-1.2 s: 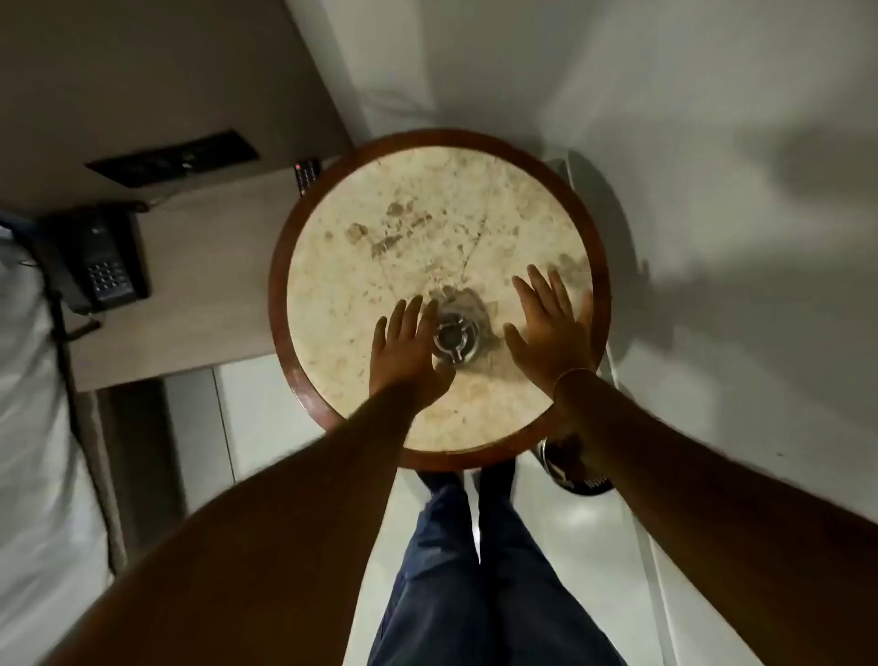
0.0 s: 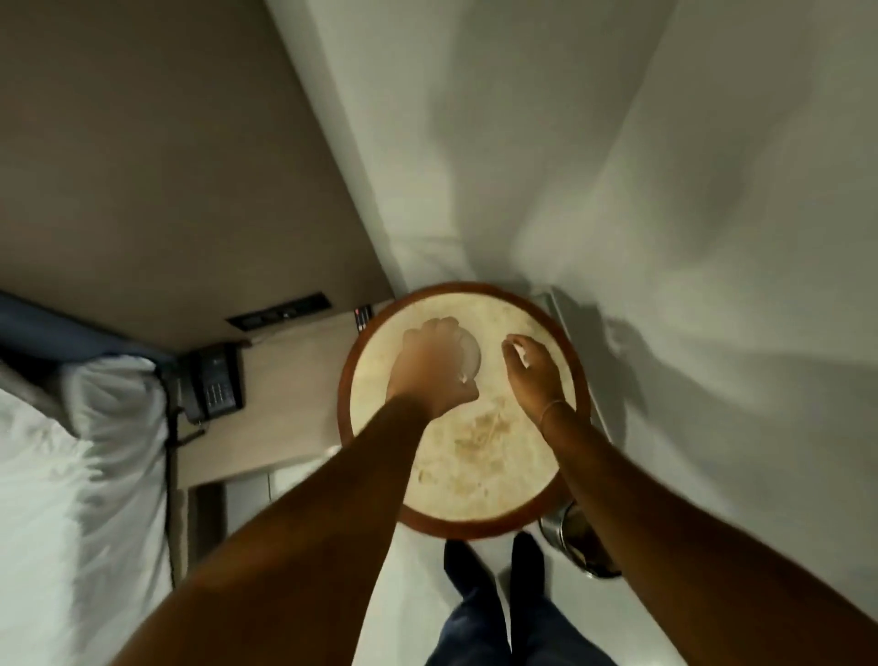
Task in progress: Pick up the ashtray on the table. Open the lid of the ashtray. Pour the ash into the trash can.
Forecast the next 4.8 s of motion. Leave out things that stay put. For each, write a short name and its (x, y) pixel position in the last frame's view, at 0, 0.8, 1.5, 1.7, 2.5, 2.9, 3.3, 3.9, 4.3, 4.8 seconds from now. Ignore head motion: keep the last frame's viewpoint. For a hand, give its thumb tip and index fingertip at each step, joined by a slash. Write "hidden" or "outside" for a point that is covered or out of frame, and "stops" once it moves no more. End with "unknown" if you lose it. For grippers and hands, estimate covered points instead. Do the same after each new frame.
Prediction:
ring-shaped steel ashtray lid: (458, 356) (467, 255) outside (508, 15) (464, 240) (513, 373) (522, 448) (507, 468) (504, 466) (503, 474)
round steel ashtray bowl: hidden hidden (513, 77) (527, 93) (665, 245) (705, 408) (668, 513) (621, 543) (609, 542) (608, 539)
left hand: (474, 388)/(451, 326) (534, 193)/(510, 131) (566, 33)/outside (579, 38)/outside (509, 270)/(455, 191) (543, 406)/(506, 340) (542, 474)/(518, 419) (526, 486)/(504, 440) (523, 484)/(500, 439) (522, 492)/(499, 447)
right hand: (504, 346)/(505, 343) (523, 117)/(452, 131) (541, 13)/(462, 28) (554, 17)/(474, 38) (710, 208)/(632, 214) (741, 377)/(668, 378) (684, 496)/(657, 489) (614, 518)/(618, 517) (584, 538)/(621, 525) (586, 538)/(619, 523)

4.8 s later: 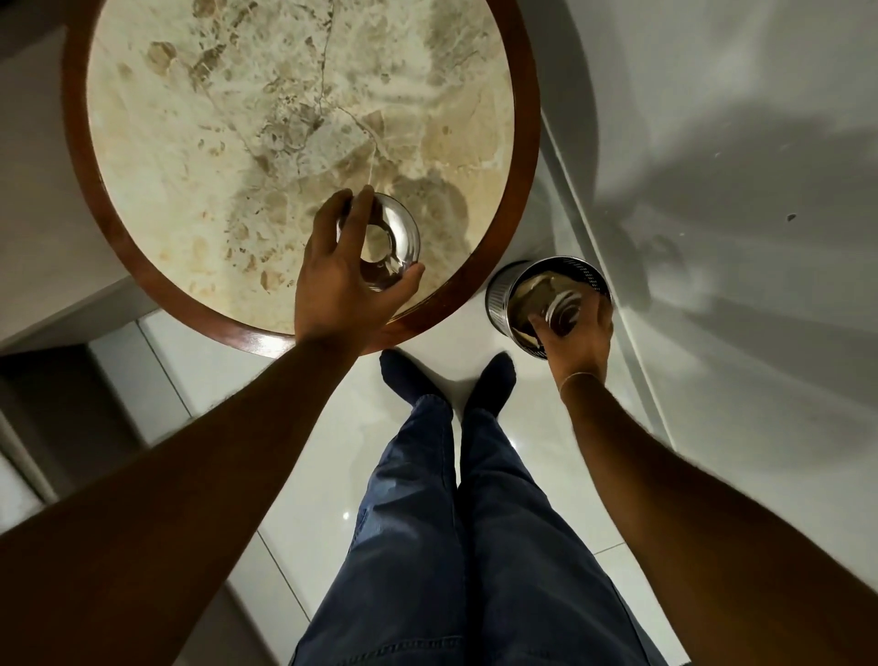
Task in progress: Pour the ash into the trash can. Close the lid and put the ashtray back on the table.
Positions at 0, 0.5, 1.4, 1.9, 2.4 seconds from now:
ring-shaped steel ashtray lid: (376, 240) (376, 240) (397, 124) (351, 131) (323, 148)
round steel ashtray bowl: (565, 312) (583, 305) (460, 127) (372, 140) (330, 154)
left hand: (415, 265)/(363, 191) (414, 263)/(361, 193) (445, 182)/(367, 26) (392, 196)/(319, 51) (360, 187)/(298, 104)
right hand: (534, 317)/(582, 289) (565, 291)/(592, 287) (483, 93)/(431, 98) (403, 103)/(339, 104) (399, 135)/(374, 153)

